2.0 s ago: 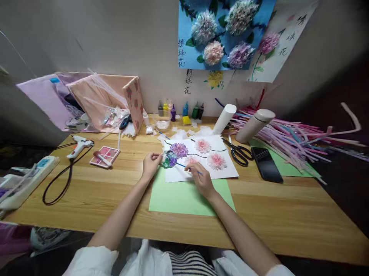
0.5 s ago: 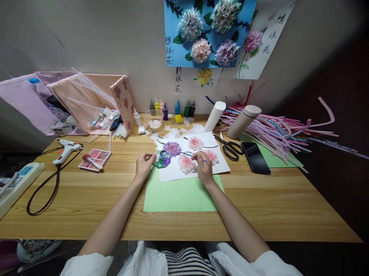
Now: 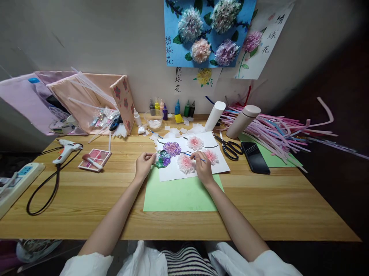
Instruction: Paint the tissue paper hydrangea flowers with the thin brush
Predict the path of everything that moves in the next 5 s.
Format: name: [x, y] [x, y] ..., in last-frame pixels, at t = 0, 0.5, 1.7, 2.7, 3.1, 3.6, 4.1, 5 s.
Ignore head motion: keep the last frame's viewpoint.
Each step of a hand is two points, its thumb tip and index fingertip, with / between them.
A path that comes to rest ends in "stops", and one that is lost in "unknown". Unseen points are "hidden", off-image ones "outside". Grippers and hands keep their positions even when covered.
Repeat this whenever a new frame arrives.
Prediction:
thin blue paintbrush: [193, 156] [196, 157] [194, 156] [190, 159] [181, 168] [181, 169] [186, 164] [191, 156]
right hand: [197, 154]/[192, 160] [202, 154]/[193, 160] [199, 154]/[192, 159] [193, 158]/[188, 161] [185, 168]/[180, 171] [183, 169]/[178, 171] [189, 164]/[184, 165] [195, 156]/[189, 158]

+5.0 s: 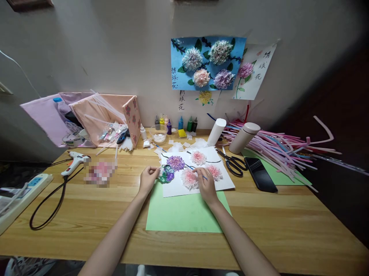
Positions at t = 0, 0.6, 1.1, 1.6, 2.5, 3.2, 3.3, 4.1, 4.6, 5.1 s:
thin blue paintbrush: [195, 171] [194, 171] [197, 176] [145, 175] [138, 170] [153, 162] [155, 163] [173, 141] [168, 138] [154, 138]
small paint-stained palette: [166, 174] [166, 175] [139, 164] [134, 162] [134, 157] stops
white tissue roll: [216, 133] [216, 133] [216, 133] [216, 133] [216, 133] [216, 133] [216, 133] [214, 124] [191, 153] [191, 156]
left hand: [161, 168]/[158, 171] [161, 168]/[158, 171] [131, 160]/[132, 160] [127, 157]/[127, 155] [136, 165]/[130, 156] [159, 163]/[163, 166] [160, 160]/[164, 161] [185, 144]/[183, 143] [180, 141]/[178, 143] [164, 139]/[164, 141]
right hand: [199, 171]/[193, 173] [199, 170]/[193, 172] [202, 177]/[196, 177] [145, 179]/[141, 175] [139, 176]/[136, 172] [158, 179]/[152, 175] [173, 170]/[166, 164] [213, 129]/[220, 122] [198, 144]/[189, 147] [197, 144]/[191, 147]

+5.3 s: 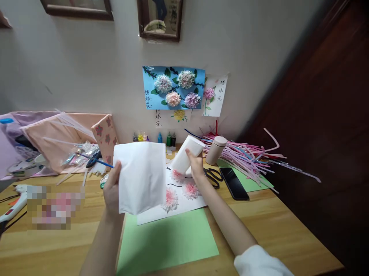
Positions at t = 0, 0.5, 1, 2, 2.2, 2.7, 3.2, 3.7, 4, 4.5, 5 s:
thin blue paintbrush: [104, 163] [103, 176] [105, 193] [109, 220] [110, 220] [113, 226] [120, 217] [125, 213] [135, 192] [157, 163] [118, 157]
white tissue roll: [187, 155] [196, 146] [193, 148] stops
white tissue sheet: [140, 176] [122, 201] [117, 209] [110, 221] [109, 219] [115, 207] [119, 205] [124, 200] [132, 189] [162, 169] [139, 216]
left hand: [120, 163]/[126, 160] [123, 181]/[122, 183] unknown
right hand: [187, 149]/[191, 147] [196, 141]/[199, 140] [189, 146]/[199, 142] [122, 215]/[126, 206] [123, 208]/[121, 210] [122, 207]/[125, 202] [129, 196]/[132, 192] [132, 194]/[137, 191] [145, 180]/[150, 178] [189, 155]/[189, 157] [160, 178]/[166, 184]

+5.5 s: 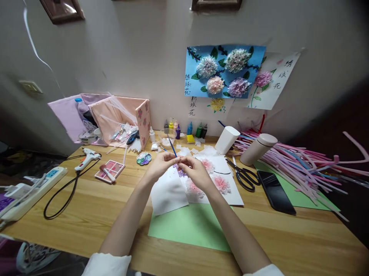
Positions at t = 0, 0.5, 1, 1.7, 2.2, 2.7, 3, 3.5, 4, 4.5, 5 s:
thin blue paintbrush: [174, 150] [188, 180] [170, 180] [176, 182] [179, 181] [180, 183] [177, 185] [182, 183] [179, 184] [178, 189] [179, 185]
white tissue sheet: [169, 192] [169, 186] [157, 173] [161, 174] [161, 175] [161, 175] [160, 175] [162, 174] [161, 174] [161, 174] [163, 178]
left hand: [181, 158]/[179, 159] [161, 178]/[161, 173] [152, 168]/[155, 166] [155, 169]/[157, 167] [156, 171]/[159, 167] [157, 172]/[160, 168] [156, 171]/[159, 168] [157, 172]/[160, 169] [157, 171]/[160, 169] [157, 172]/[160, 169] [156, 177]/[156, 174]
right hand: [179, 162]/[179, 164] [191, 189]/[189, 191] [176, 189]/[172, 188] [185, 189]/[179, 185] [187, 186]/[184, 189] [185, 187]/[183, 190] [183, 190]/[179, 187] [187, 187]/[184, 189] [183, 190]/[180, 190] [182, 192]/[178, 192] [184, 190]/[181, 196]

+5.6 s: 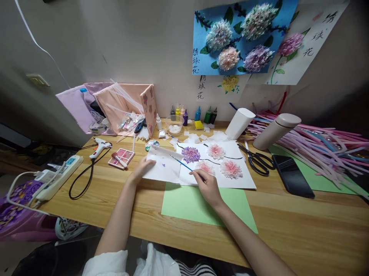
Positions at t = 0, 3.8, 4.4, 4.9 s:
thin blue paintbrush: [188, 167] [157, 167] stops
white tissue sheet: [163, 165] [147, 166] stops
left hand: [156, 162]/[157, 159] [154, 175]/[157, 181] [185, 182]/[187, 187] [184, 182]/[191, 181]

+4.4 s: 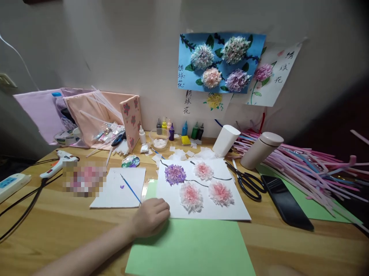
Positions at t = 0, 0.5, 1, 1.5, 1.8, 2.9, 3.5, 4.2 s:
small paint-stained palette: [131, 162] [131, 162] [131, 162] [131, 162] [131, 162] [139, 182] [124, 187] [124, 187]
blue paint bottle: [184, 129] [184, 129] [185, 128] [190, 133] [182, 151] [166, 206] [132, 165] [134, 173]
left hand: [164, 214]/[167, 222] [162, 214]/[172, 213] [167, 216]/[170, 219] [127, 158]/[130, 161] [125, 159]/[121, 157] [141, 169]/[138, 171] [130, 159]/[137, 159] [137, 179]/[133, 169]

